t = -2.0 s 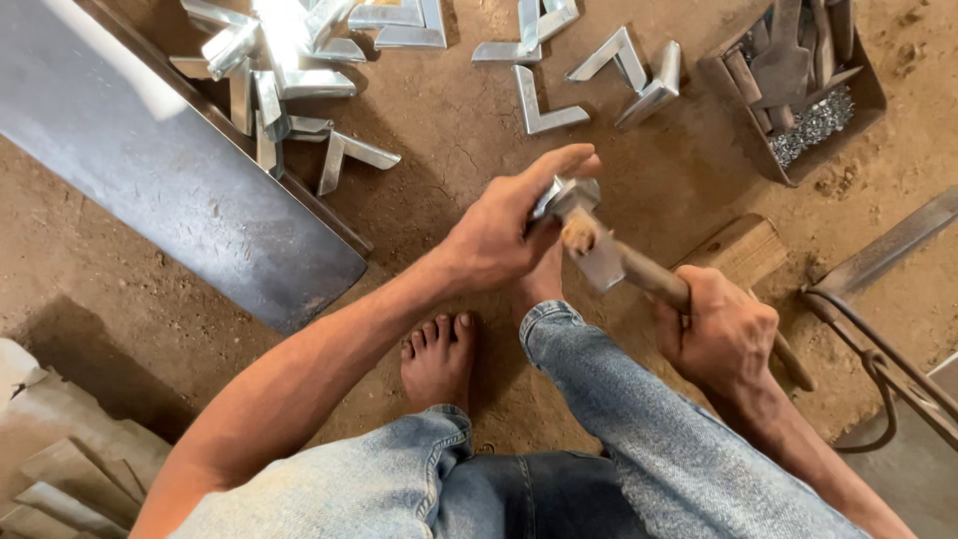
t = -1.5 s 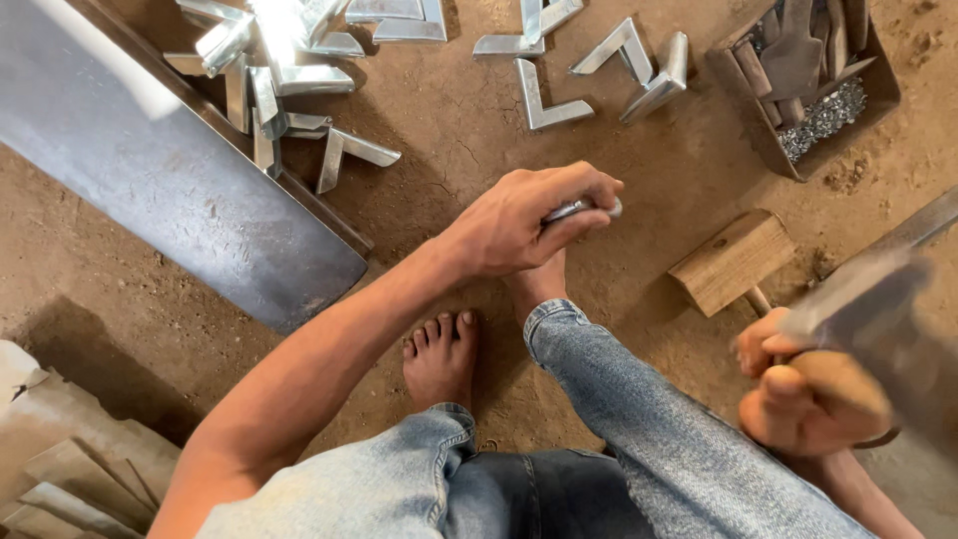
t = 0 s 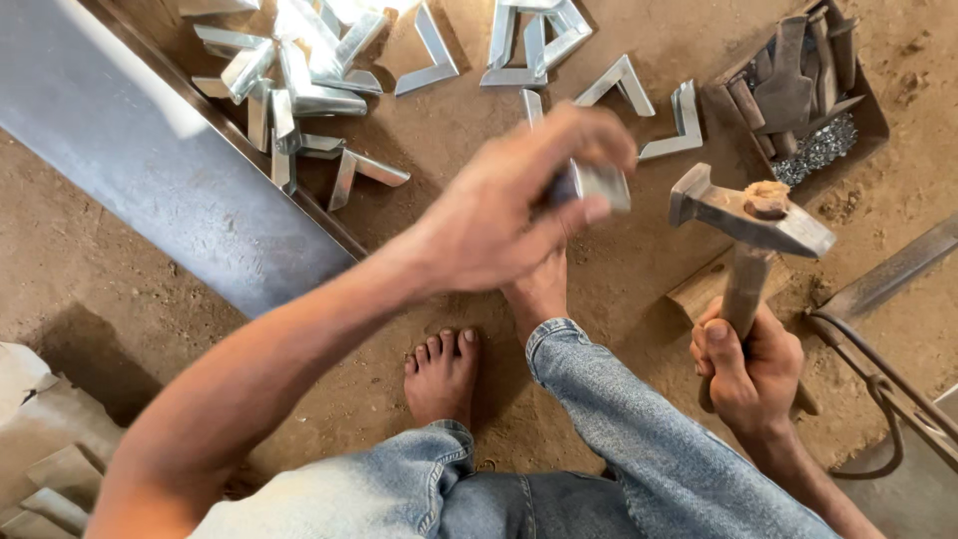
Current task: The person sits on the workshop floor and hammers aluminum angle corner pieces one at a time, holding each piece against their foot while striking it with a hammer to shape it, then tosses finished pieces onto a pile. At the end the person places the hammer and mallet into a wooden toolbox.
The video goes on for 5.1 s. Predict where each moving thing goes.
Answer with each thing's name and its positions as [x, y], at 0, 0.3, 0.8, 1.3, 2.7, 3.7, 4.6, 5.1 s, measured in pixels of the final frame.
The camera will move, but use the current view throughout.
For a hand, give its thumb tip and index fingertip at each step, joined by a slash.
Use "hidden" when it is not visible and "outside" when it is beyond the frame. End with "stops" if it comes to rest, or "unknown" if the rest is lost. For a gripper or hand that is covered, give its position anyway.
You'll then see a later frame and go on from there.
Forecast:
steel hammer with wooden handle: [753, 240] [826, 272] [843, 391] [674, 226] [684, 239] [779, 242] [700, 367] [772, 217]
aluminum corner piece: [591, 186] [565, 226] [570, 228] [560, 222] [570, 228] [582, 66] stops
aluminum corner piece: [436, 63] [436, 63] [436, 63] [436, 63] [436, 63] [590, 229] [569, 229] [556, 262]
left hand: [593, 192]/[597, 140] [584, 251]/[590, 187] [587, 249]/[588, 210] [583, 251]/[593, 183] [585, 242]/[610, 177] [606, 252]/[606, 191] [583, 255]/[592, 208] [590, 288]/[599, 232]
right hand: [717, 321]/[707, 327] [772, 356]/[756, 346] [705, 332]/[714, 330] [683, 304]/[695, 307] [686, 320]/[698, 319] [732, 334]/[722, 339] [667, 336]/[692, 317] [747, 332]/[740, 341]

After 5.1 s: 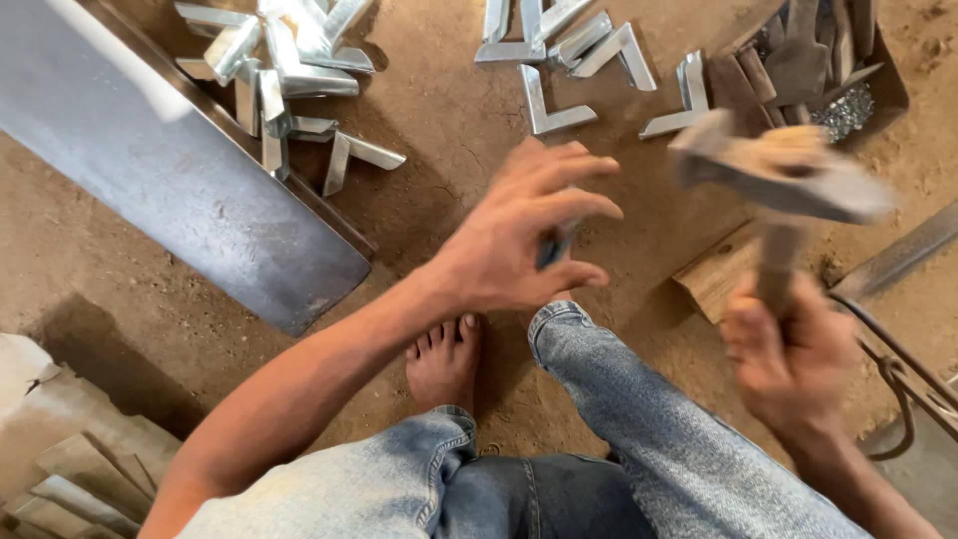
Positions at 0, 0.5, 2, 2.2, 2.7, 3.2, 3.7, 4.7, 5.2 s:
steel hammer with wooden handle: [781, 195] [716, 239] [854, 188] [844, 172] [933, 280] [840, 375] [642, 236] [636, 225] [792, 194]
aluminum corner piece: [555, 246] [572, 210] [602, 100] stops
aluminum corner piece: hidden hidden hidden [574, 199] [557, 208] [565, 210] [551, 210] [560, 209] [530, 151]
left hand: [591, 272]/[600, 213] [586, 231]/[602, 183] unknown
right hand: [754, 314]/[747, 324] [698, 307]/[721, 296] [749, 294]/[734, 305] [751, 288]/[738, 299] [846, 382]/[827, 338] [693, 312]/[722, 303] [679, 305]/[702, 299] [681, 295]/[695, 292] [726, 289]/[709, 311]

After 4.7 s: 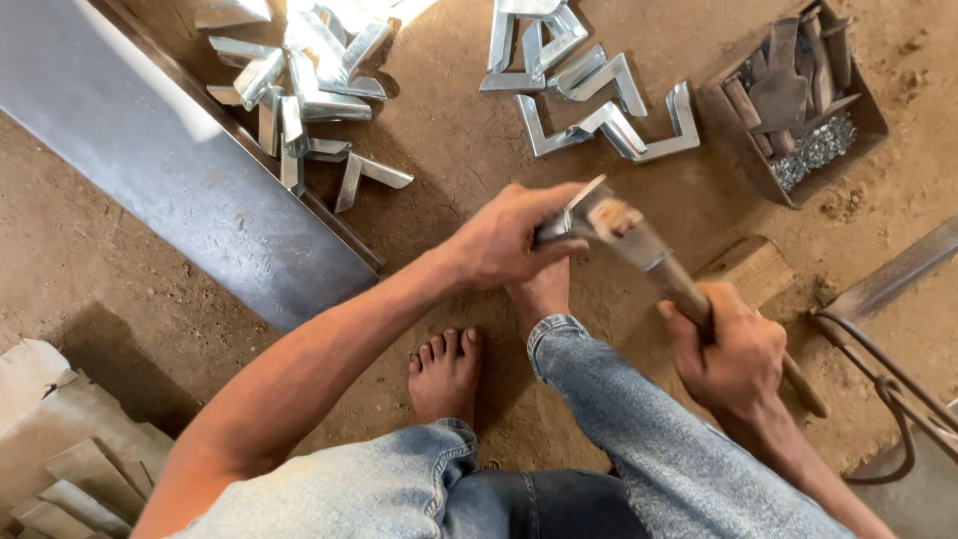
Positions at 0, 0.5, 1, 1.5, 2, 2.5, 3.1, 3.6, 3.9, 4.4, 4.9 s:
steel hammer with wooden handle: [632, 243] [778, 213] [739, 223] [722, 227] [796, 252] [734, 260] [672, 211] [922, 407] [903, 416] [629, 266] [672, 254]
aluminum corner piece: [558, 226] [530, 171] stops
aluminum corner piece: hidden hidden hidden hidden [573, 221] [571, 223] [572, 223] [554, 265] [572, 226] stops
left hand: [584, 252]/[605, 200] [441, 10]/outside [442, 65]/[446, 20] [441, 57]/[418, 11] [592, 245]/[593, 186] [588, 247]/[587, 211] [575, 250]/[596, 190] [582, 270]/[597, 253] [599, 244]/[596, 217] [578, 243]/[598, 185] [573, 246]/[587, 164]
right hand: [675, 310]/[689, 307] [718, 304]/[703, 325] [700, 312]/[686, 330] [691, 316]/[680, 339] [747, 335]/[734, 333] [719, 333]/[722, 332] [686, 302]/[701, 306] [899, 435]/[867, 378] [861, 442]/[841, 374] [690, 336]/[705, 321] [677, 313]/[697, 314]

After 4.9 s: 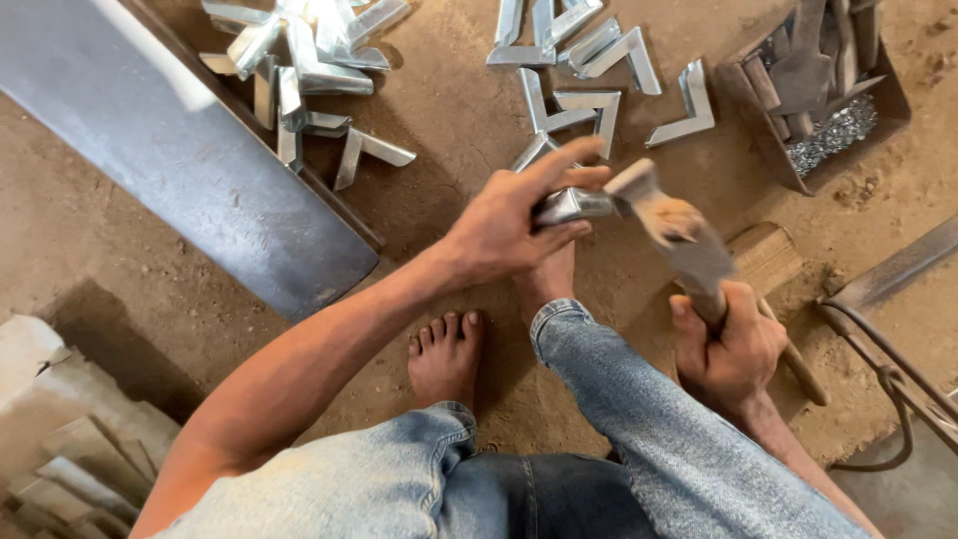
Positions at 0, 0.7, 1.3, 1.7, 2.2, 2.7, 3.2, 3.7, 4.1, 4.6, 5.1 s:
steel hammer with wooden handle: [681, 240] [636, 237] [817, 223] [772, 228] [906, 363] [664, 287] [730, 205] [629, 215] [620, 237] [838, 208] [807, 206]
aluminum corner piece: [575, 205] [572, 201] [629, 67] stops
aluminum corner piece: [365, 147] [365, 147] [365, 147] [510, 136] [579, 208] [579, 208] [571, 197] [558, 215] [560, 213] [578, 92] [578, 92]
left hand: [581, 230]/[599, 144] [594, 224]/[604, 178] [395, 125]/[409, 110] [510, 143]/[496, 120] [599, 231]/[600, 183] [595, 227]/[599, 190] [587, 260]/[593, 183] [592, 227]/[602, 179] [578, 229]/[612, 170] [617, 11]/outside outside
right hand: [683, 301]/[704, 302] [674, 296]/[693, 287] [743, 298]/[737, 302] [722, 306]/[716, 314] [843, 388]/[817, 337] [696, 310]/[714, 297] [716, 290]/[718, 305] [692, 316]/[709, 308] [677, 307]/[701, 294] [758, 310]/[719, 313] [750, 308]/[727, 316]

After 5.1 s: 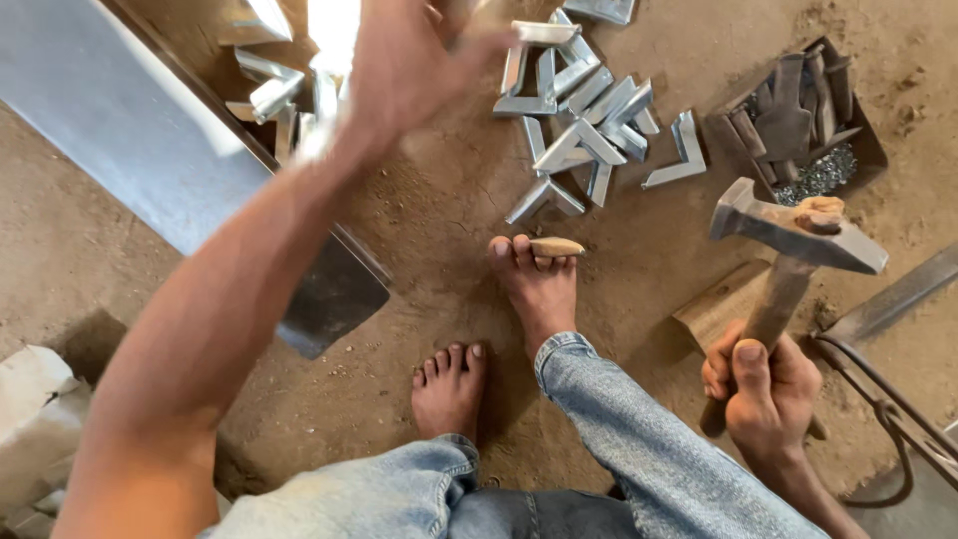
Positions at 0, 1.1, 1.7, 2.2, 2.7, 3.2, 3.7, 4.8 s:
steel hammer with wooden handle: [796, 247] [688, 342] [909, 316] [629, 262] [689, 358] [816, 253] [781, 247] [663, 348]
aluminum corner piece: hidden [577, 245] [572, 247] [567, 248] [578, 247] [624, 250] stops
aluminum corner piece: hidden hidden hidden hidden hidden hidden [536, 88] [577, 245]
left hand: [521, 57]/[506, 28] [595, 271]/[597, 230] [593, 285]/[600, 264] [593, 265]/[607, 225] [585, 265]/[610, 205] [485, 139]/[508, 71] [525, 141]/[521, 120] [582, 267]/[596, 215]
right hand: [747, 344]/[726, 351] [681, 337]/[699, 332] [831, 394]/[804, 379] [699, 350]/[716, 345] [687, 346]/[702, 336] [747, 345]/[716, 354] [742, 336]/[721, 347] [687, 337]/[704, 333]

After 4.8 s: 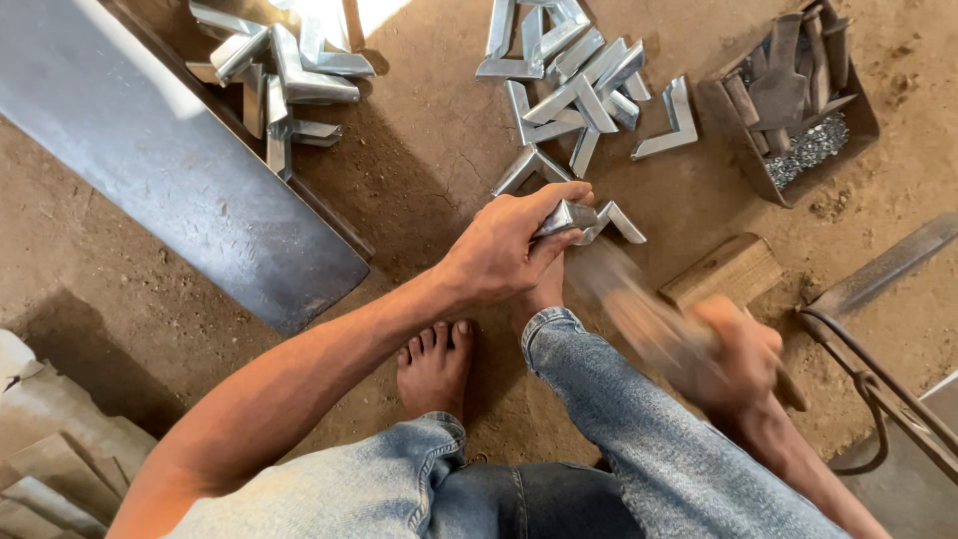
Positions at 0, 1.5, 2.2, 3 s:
steel hammer with wooden handle: [651, 322] [806, 216] [749, 221] [767, 235]
aluminum corner piece: [564, 219] [658, 83] stops
left hand: [570, 240]/[585, 186] [498, 11]/outside [406, 29]/[391, 26] [596, 240]/[632, 153]
right hand: [675, 311]/[692, 307] [743, 311]/[722, 322] [713, 310]/[694, 326] [722, 320]/[707, 327]

